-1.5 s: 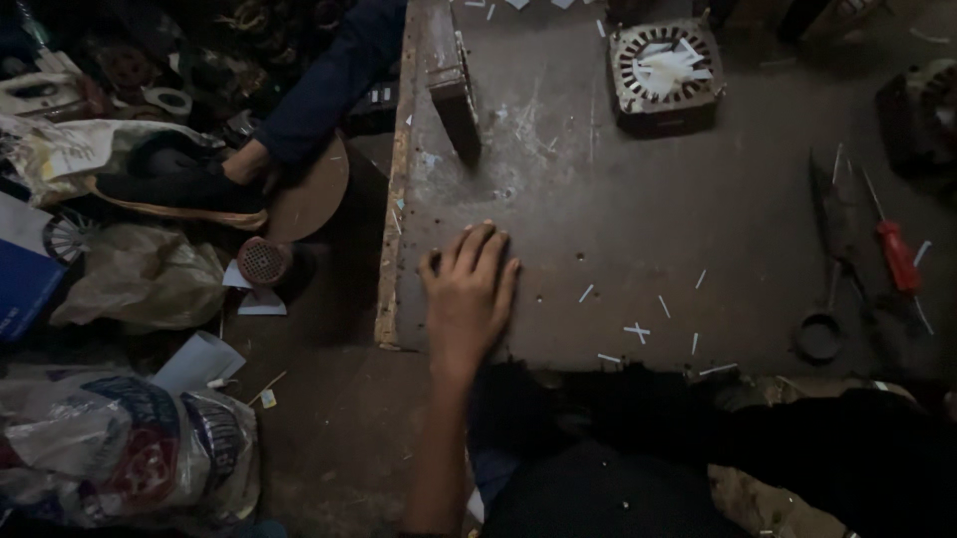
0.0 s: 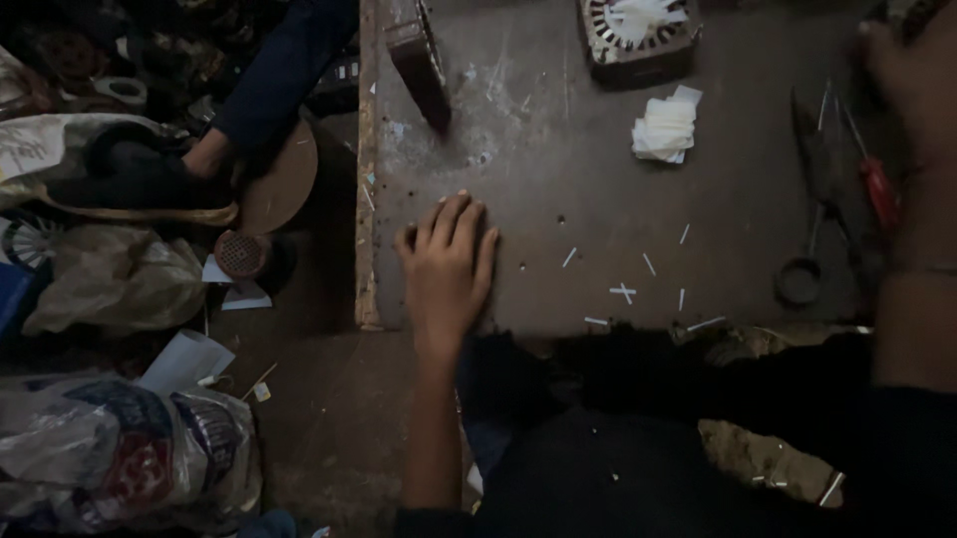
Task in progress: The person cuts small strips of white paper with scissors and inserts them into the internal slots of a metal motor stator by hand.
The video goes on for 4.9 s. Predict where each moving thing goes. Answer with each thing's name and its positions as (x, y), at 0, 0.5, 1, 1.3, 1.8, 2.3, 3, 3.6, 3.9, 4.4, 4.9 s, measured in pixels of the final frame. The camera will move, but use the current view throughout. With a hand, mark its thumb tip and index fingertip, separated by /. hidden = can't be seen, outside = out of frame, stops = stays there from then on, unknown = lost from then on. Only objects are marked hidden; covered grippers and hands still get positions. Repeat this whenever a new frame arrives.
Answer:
square metal motor stator: hidden hidden (553, 182) (524, 188) (529, 177) (501, 150) stops
red-handled screwdriver: (870, 173) (870, 173) (870, 173) (870, 173) (882, 156) (936, 261) (711, 253) (706, 230) (712, 240) (713, 255) (707, 252)
left hand: (492, 234)/(477, 207) (496, 240)/(481, 216) (476, 241)/(463, 216) (477, 238)/(463, 214) (533, 245)/(528, 207) (515, 205)/(523, 164) (654, 159)/(663, 122) (652, 156)/(642, 144) (648, 153)/(642, 137) (634, 163)/(646, 126) (628, 159)/(646, 136)

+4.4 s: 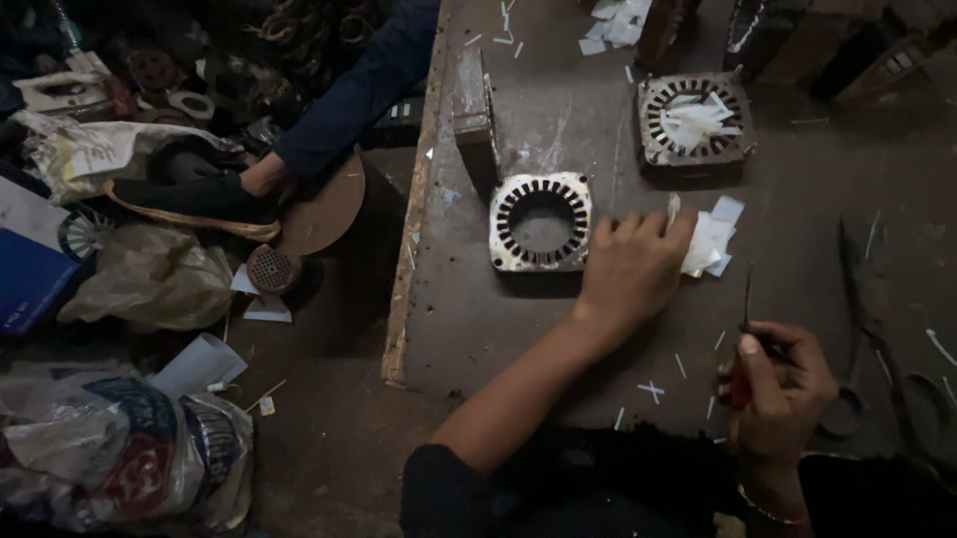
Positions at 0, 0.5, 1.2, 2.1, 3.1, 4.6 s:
red-handled screwdriver: (743, 353) (738, 348) (741, 337) (755, 371) (651, 375) (670, 406)
small white paper piece: hidden hidden hidden (649, 346) (620, 370) (598, 412)
left hand: (668, 246)/(684, 213) (663, 241)/(683, 222) (695, 236)/(689, 226) (634, 348)/(640, 328) (627, 425)/(630, 382) (596, 434)/(621, 413)
right hand: (747, 338)/(749, 328) (743, 336)/(745, 328) (742, 329)/(740, 325) (759, 343)/(763, 306) (691, 433)/(656, 381) (698, 426)/(670, 378)

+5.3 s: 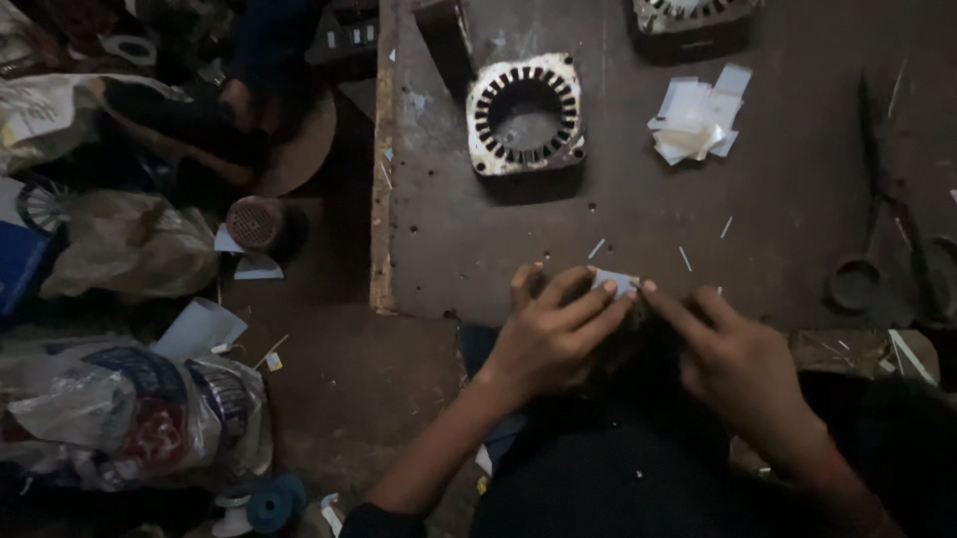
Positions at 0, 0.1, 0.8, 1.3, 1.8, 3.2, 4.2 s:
red-handled screwdriver: (646, 293) (647, 293) (645, 308) (639, 311) (658, 277) (713, 291) (723, 271)
small white paper piece: (613, 284) (620, 286) (617, 291) (622, 286) (603, 278) hidden (551, 110)
left hand: (627, 339)/(629, 296) (629, 343)/(632, 302) (603, 334)/(622, 307) (616, 328)/(630, 285) (622, 303)/(620, 288) (569, 117)/(573, 84) (656, 146)/(659, 132)
right hand: (690, 342)/(648, 284) (696, 351)/(649, 291) (708, 368)/(653, 308) (695, 359)/(644, 304) (712, 334)/(666, 281) (727, 303)/(712, 275) (735, 283)/(723, 264)

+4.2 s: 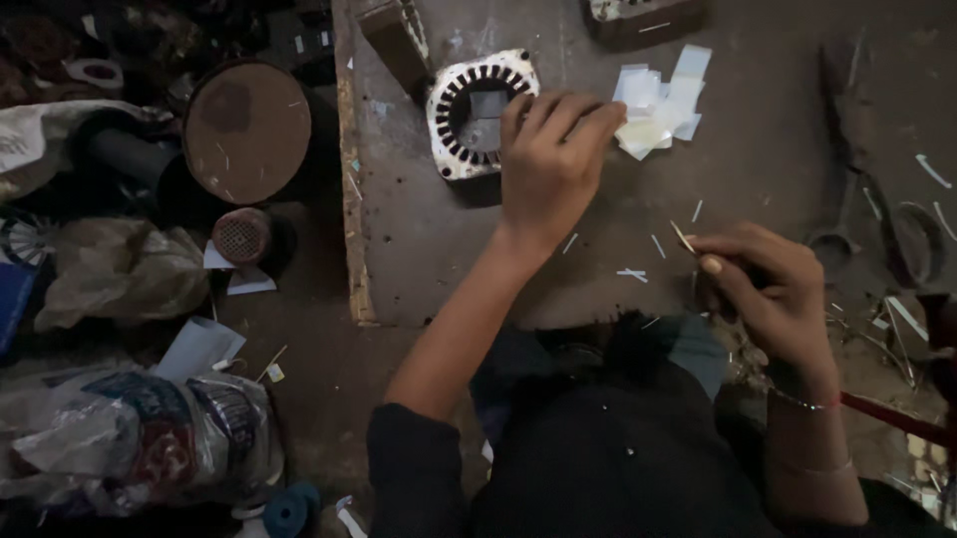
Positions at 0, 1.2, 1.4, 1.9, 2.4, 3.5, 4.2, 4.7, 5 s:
red-handled screwdriver: (691, 248) (713, 240) (710, 238) (710, 241) (649, 267) (689, 298) (681, 289) stops
small white paper piece: hidden hidden hidden (600, 234) (606, 265) (589, 258) (600, 259) (608, 274) (606, 276)
left hand: (612, 124)/(613, 110) (494, 120)/(525, 85) (593, 151)/(621, 118) (578, 249)/(584, 236) (611, 312)/(615, 268) (592, 288)/(612, 275) (600, 284)/(592, 257) (593, 291)/(608, 271) (615, 311)/(627, 274)
right hand: (703, 259)/(690, 240) (721, 250)/(709, 244) (726, 251)/(714, 245) (726, 255)/(714, 251) (695, 299)/(663, 262) (708, 323)/(693, 291) (701, 309)/(697, 288) (697, 304)/(696, 285) (697, 302)/(694, 284)

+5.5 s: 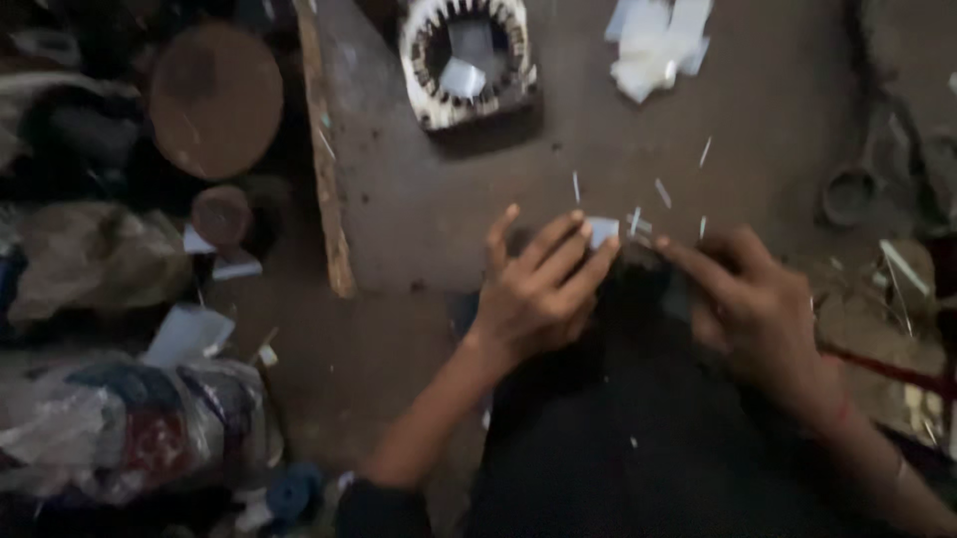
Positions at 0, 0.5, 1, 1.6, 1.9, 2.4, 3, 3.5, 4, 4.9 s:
red-handled screwdriver: (649, 241) (636, 247) (633, 278) (678, 266) (629, 263) (682, 207) (714, 200) (722, 207) (638, 254) (666, 331)
small white paper piece: (601, 232) (609, 240) (602, 248) (604, 243) (602, 254) (603, 294) (458, 86) stops
small white paper piece: hidden hidden hidden hidden hidden hidden hidden (594, 128) (606, 250) (596, 246)
left hand: (599, 280)/(614, 247) (606, 286)/(612, 266) (614, 290)/(618, 249) (594, 281)/(603, 265) (602, 296)/(616, 272) (596, 288)/(599, 278) (596, 75)/(621, 45) (590, 157)/(585, 140) (602, 295)/(625, 265) (597, 283)/(604, 267)
right hand: (707, 292)/(666, 246) (704, 314)/(652, 258) (710, 305)/(648, 278) (715, 289)/(696, 267) (707, 292)/(641, 262) (705, 237)/(681, 209) (727, 224)/(719, 196) (733, 224)/(721, 205) (689, 294)/(647, 256) (712, 351)/(672, 317)

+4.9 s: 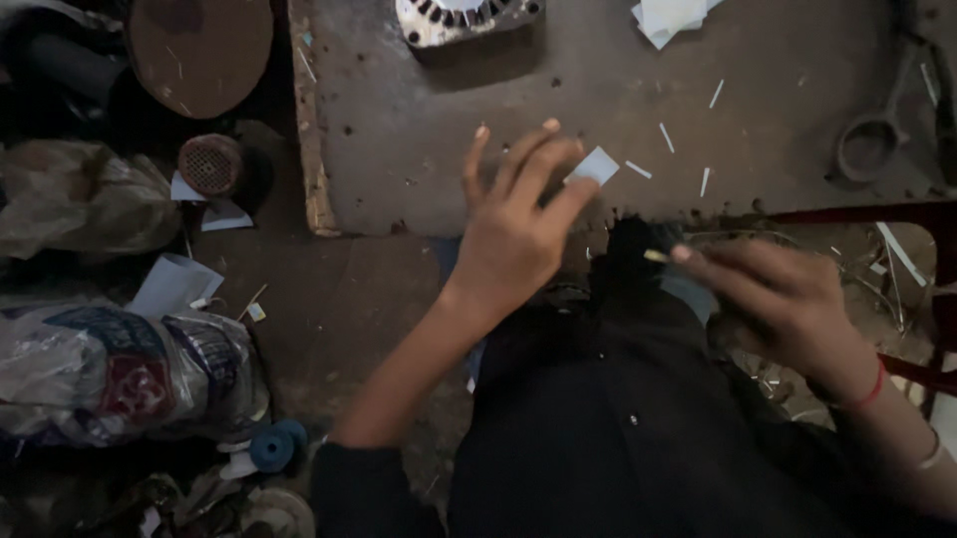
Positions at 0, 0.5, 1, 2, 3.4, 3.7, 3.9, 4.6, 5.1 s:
red-handled screwdriver: (664, 259) (628, 187) (631, 211) (716, 136) (626, 194) (653, 259) (648, 205) (624, 179) (699, 136)
small white paper piece: (595, 167) (595, 180) (598, 179) outside stops
small white paper piece: hidden hidden hidden hidden (599, 165) (594, 166) (597, 181) (600, 184) (535, 88)
left hand: (595, 204)/(603, 187) (591, 227)/(614, 197) (603, 220)/(609, 181) outside (609, 198)/(607, 166) (588, 190)/(600, 176) (585, 205)/(598, 184) (595, 217)/(604, 187) (533, 130)/(542, 128)
right hand: (711, 281)/(672, 241) (696, 224)/(640, 183) (711, 242)/(643, 204) (734, 152)/(721, 123) (703, 261)/(636, 196) (714, 285)/(663, 245) (708, 247)/(662, 206) (686, 232)/(643, 183) (726, 170)/(700, 144)

